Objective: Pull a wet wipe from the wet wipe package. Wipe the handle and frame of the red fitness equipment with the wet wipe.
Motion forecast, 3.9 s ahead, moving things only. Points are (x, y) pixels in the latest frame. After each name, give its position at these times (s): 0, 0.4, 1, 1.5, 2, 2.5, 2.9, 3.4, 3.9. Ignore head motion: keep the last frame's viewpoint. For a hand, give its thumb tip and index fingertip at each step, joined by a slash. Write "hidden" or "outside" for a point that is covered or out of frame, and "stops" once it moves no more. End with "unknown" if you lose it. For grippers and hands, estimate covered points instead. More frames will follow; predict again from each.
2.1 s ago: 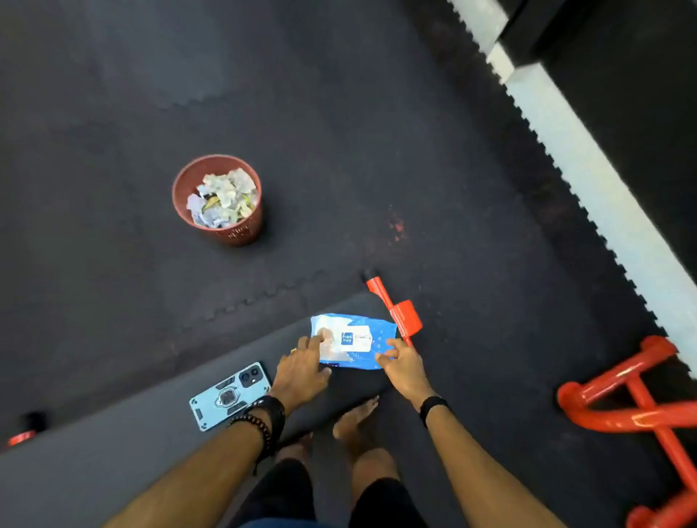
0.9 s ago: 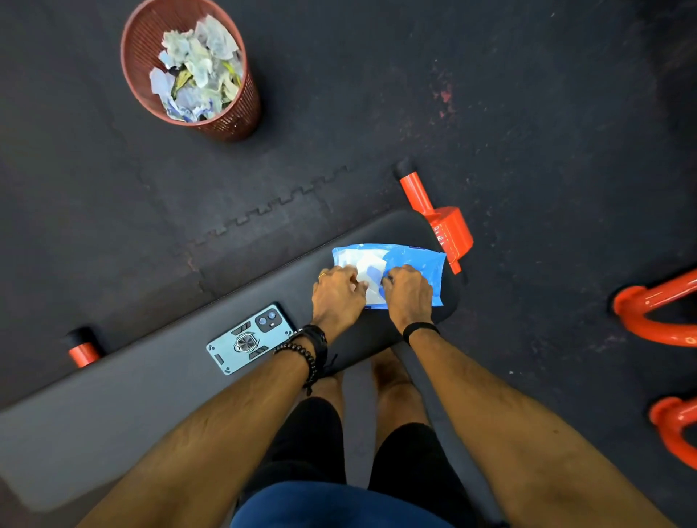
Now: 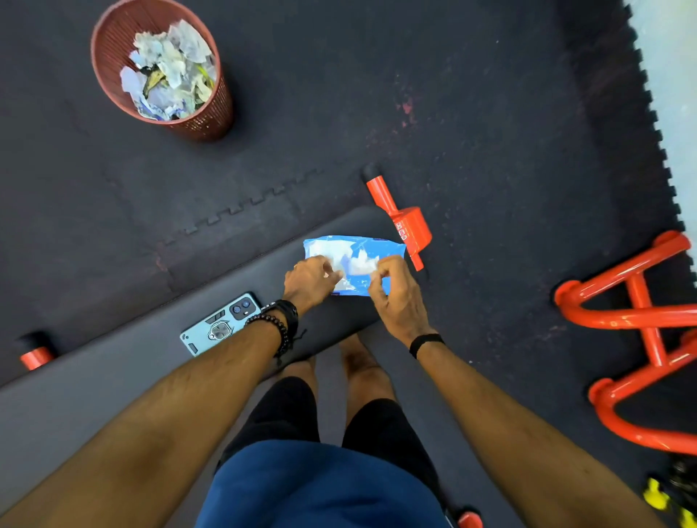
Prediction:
blue and white wet wipe package: (354, 265) (351, 283) (350, 326) (350, 326) hidden hidden hidden hidden hidden
white wet wipe: (365, 263) (391, 263) (318, 375) outside outside outside outside outside outside
left hand: (339, 273)/(328, 278) (303, 283)/(289, 276) (246, 400)/(236, 393) outside outside outside outside outside outside
right hand: (394, 265)/(394, 268) (424, 254)/(418, 261) (310, 368)/(323, 377) outside outside outside outside outside outside

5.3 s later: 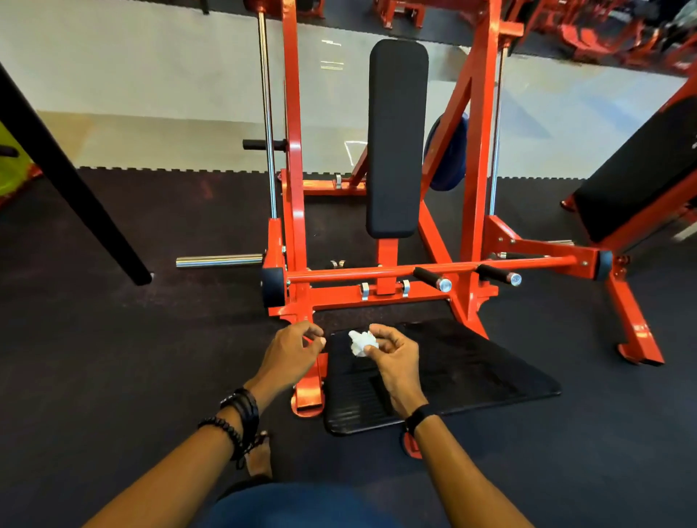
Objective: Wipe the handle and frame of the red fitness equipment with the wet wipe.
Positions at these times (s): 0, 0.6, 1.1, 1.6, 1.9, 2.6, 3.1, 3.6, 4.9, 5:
white wet wipe: (363, 342) (328, 275) (340, 251) (328, 247) (321, 258) (328, 262) (333, 254) (334, 258) (303, 275) (318, 269)
left hand: (322, 342)/(324, 338) (286, 275)/(288, 274) (288, 252)/(281, 244) (295, 265)/(280, 259) (293, 265)/(281, 252) stops
right hand: (365, 349)/(368, 331) (338, 277)/(336, 274) (342, 251)/(341, 248) (328, 251)/(328, 243) (322, 260)/(322, 257) (334, 264)/(330, 262) (336, 260)/(331, 258) (336, 258)/(334, 261) (309, 271)/(303, 273) (322, 266)/(316, 269)

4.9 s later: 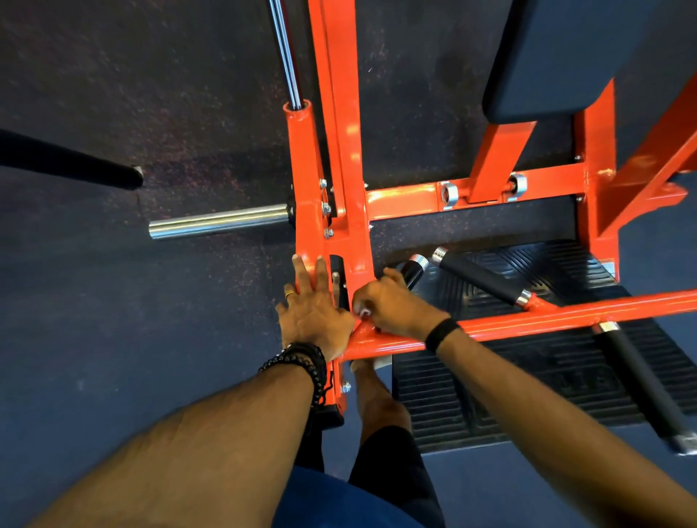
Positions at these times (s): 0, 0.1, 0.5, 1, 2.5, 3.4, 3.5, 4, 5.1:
white wet wipe: (365, 312) (391, 277) (367, 309) (375, 296) (406, 278) (412, 294) (401, 313) (403, 309) (419, 253)
right hand: (376, 301)/(364, 303) (398, 273)/(386, 273) (371, 307)/(361, 314) (389, 317)/(374, 313) (468, 239)/(411, 270) (458, 241)/(409, 263) (445, 254)/(392, 276) (442, 247)/(402, 269) (366, 267)/(395, 293)

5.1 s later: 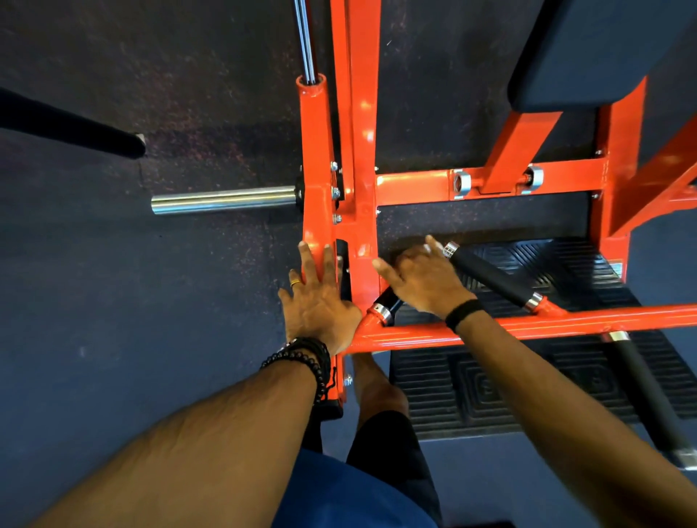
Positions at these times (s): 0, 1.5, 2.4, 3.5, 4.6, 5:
white wet wipe: (431, 248) (404, 292) (551, 287) (503, 266) (449, 268) (473, 283)
left hand: (351, 291)/(327, 247) (352, 289)/(324, 247) (361, 269)/(322, 226) (352, 265)/(322, 223) stops
right hand: (376, 260)/(402, 287) (384, 315)/(399, 277) (500, 300)/(523, 289) (512, 303)/(504, 271) (463, 274)/(453, 273) (495, 287)/(483, 285)

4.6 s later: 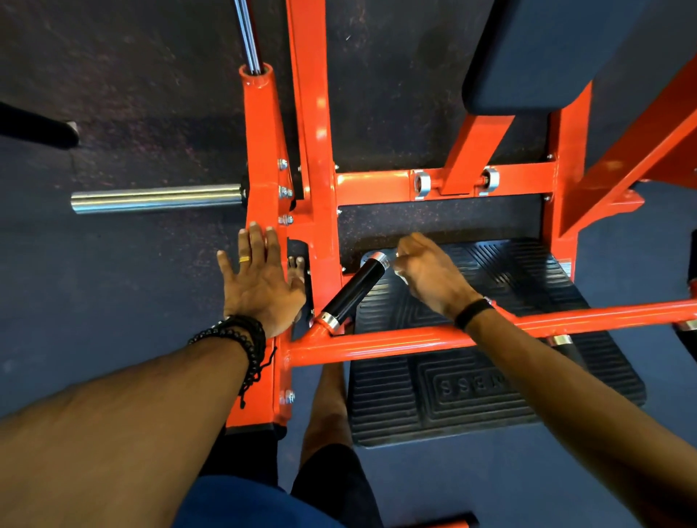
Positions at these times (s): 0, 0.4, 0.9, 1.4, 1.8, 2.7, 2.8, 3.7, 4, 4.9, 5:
white wet wipe: (402, 272) (426, 288) (470, 311) (418, 262) (457, 280) (415, 259) (440, 275) (455, 302) (418, 278) (413, 281) (400, 267)
right hand: (416, 278)/(405, 278) (447, 292)/(435, 290) (468, 320)/(463, 318) (426, 255)/(417, 252) (468, 274)/(454, 274) (430, 258)/(420, 260) (455, 276)/(443, 278) (425, 274)/(430, 298) (389, 283)/(402, 278) (432, 296)/(411, 267) (427, 293)/(406, 275)

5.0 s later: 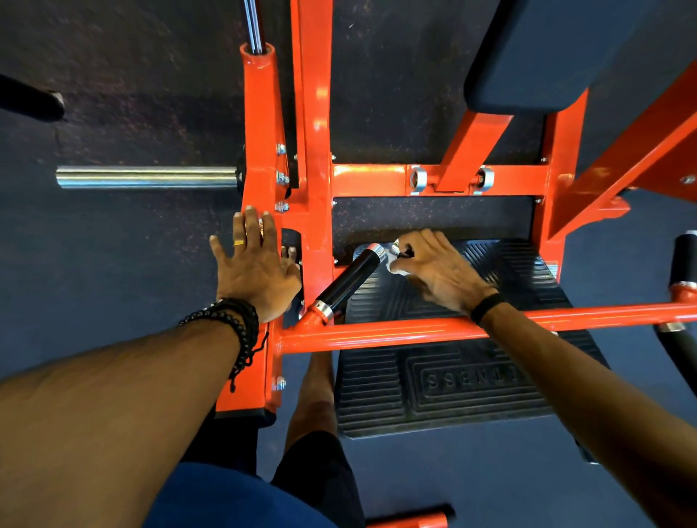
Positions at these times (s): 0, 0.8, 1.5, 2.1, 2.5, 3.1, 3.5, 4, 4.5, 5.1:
white wet wipe: (395, 259) (426, 278) (440, 275) (519, 385) outside outside outside outside (606, 396) (580, 387)
left hand: (291, 260)/(261, 209) (294, 258)/(261, 210) (302, 261)/(264, 215) (383, 317)/(377, 304) (499, 507)/(475, 471) outside outside (531, 459)/(490, 408) (492, 336)/(477, 272) (488, 322)/(478, 267)
right hand: (420, 286)/(400, 268) (429, 267)/(432, 272) (458, 281)/(457, 282) (547, 377)/(559, 375) outside outside outside (683, 465)/outside (598, 388)/(610, 391) (569, 377)/(577, 382)

